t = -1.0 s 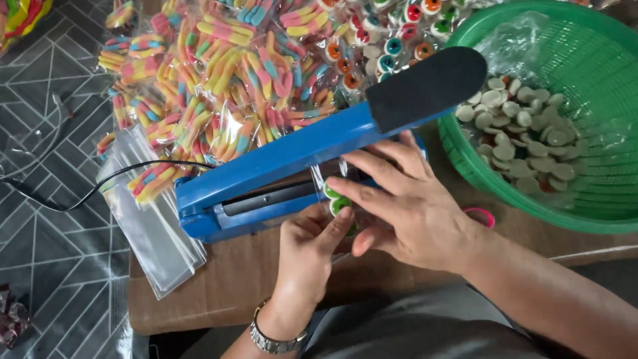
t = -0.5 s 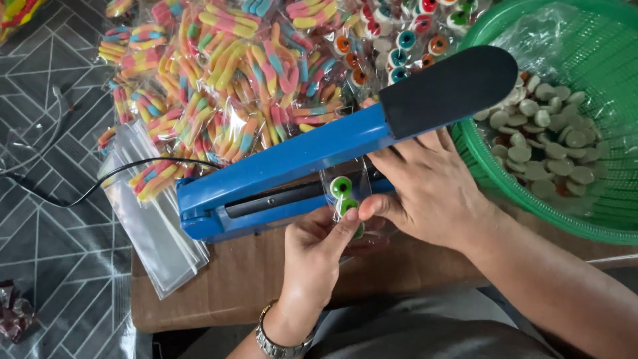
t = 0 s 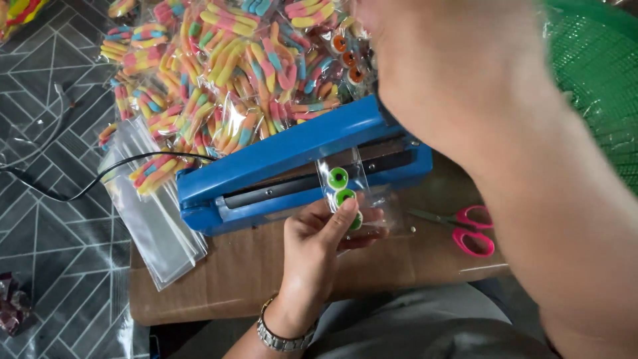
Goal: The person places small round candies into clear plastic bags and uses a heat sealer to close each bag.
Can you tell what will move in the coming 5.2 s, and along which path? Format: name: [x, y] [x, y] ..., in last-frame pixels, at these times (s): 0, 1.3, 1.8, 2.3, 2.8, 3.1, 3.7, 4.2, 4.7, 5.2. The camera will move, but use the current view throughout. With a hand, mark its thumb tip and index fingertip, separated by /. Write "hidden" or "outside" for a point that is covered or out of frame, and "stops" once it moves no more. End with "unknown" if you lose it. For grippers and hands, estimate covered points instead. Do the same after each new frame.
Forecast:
clear bag of green eyeball candies: [346, 198] [347, 196] [343, 195] [341, 195] [343, 199] [342, 198] [339, 197] [338, 196] [340, 197] [338, 188]
blue heat sealer arm with black grip: [337, 128] [324, 155] [324, 152] [324, 153] [326, 152] [333, 142] [338, 127] stops
left hand: [352, 201]/[366, 200] [353, 202]/[368, 198] [349, 201]/[365, 202] [349, 199]/[366, 197] [348, 203]/[364, 203] [347, 205]/[362, 198] [343, 204]/[360, 210] [344, 206]/[364, 201] [341, 202]/[357, 200] [342, 190]/[354, 186]
right hand: [390, 26]/[387, 36] [374, 98]/[367, 102] [374, 102]/[366, 103] [373, 100]/[370, 103] [359, 84]/[377, 100] [396, 170]/[395, 131] [354, 213]/[359, 150] [365, 192]/[366, 150] [336, 203]/[318, 158] [393, 159]/[379, 147]

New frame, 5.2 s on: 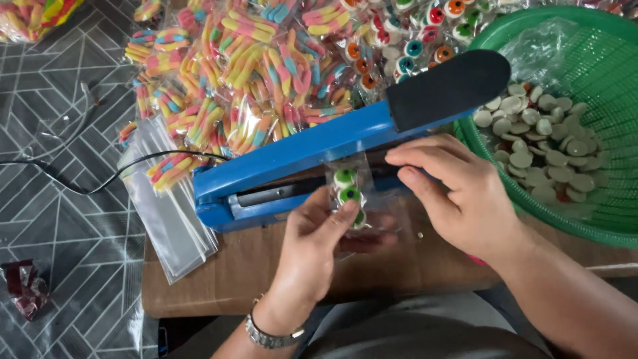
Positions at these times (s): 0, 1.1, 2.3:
clear bag of green eyeball candies: [350, 196] [395, 239] [400, 222]
left hand: [354, 198]/[365, 195] [386, 229]/[378, 230] [402, 246]/[395, 247]
right hand: [405, 170]/[391, 157] [416, 217]/[416, 228] [400, 236]/[404, 224]

